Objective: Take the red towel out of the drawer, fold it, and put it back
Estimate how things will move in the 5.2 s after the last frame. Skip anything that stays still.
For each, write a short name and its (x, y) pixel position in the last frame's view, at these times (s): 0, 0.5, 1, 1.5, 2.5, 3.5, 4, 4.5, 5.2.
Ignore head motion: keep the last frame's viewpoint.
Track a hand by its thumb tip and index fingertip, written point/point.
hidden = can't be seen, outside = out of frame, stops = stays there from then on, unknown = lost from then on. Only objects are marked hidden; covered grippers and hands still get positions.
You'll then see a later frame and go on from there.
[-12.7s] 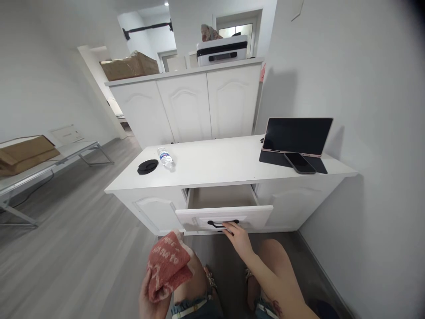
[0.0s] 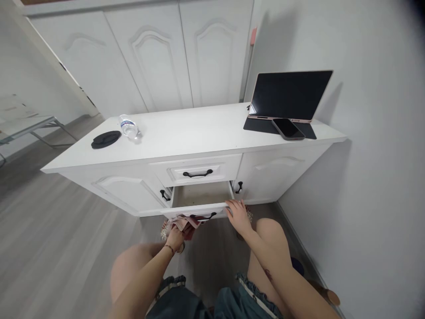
red towel with white lettering: (184, 224) (182, 230) (189, 223) (213, 218) (184, 247) (192, 232) (189, 227) (210, 245) (197, 241)
white drawer with black handle: (203, 213) (203, 214) (203, 215) (203, 215) (203, 215) (201, 193) stops
left hand: (183, 234)/(192, 226) (179, 228)/(181, 219) (183, 220)/(183, 215) (210, 212)/(208, 211) (184, 239)/(182, 235) (190, 228)/(189, 226) (187, 225)/(186, 222) (196, 248)/(195, 246) (177, 262)/(182, 248)
right hand: (227, 208)/(224, 203) (227, 208)/(224, 203) (227, 208)/(224, 203) (228, 208)/(224, 203) (208, 223)/(204, 221) (206, 196)/(204, 196) (196, 237)/(196, 227) (231, 224)/(227, 222) (226, 199)/(224, 199)

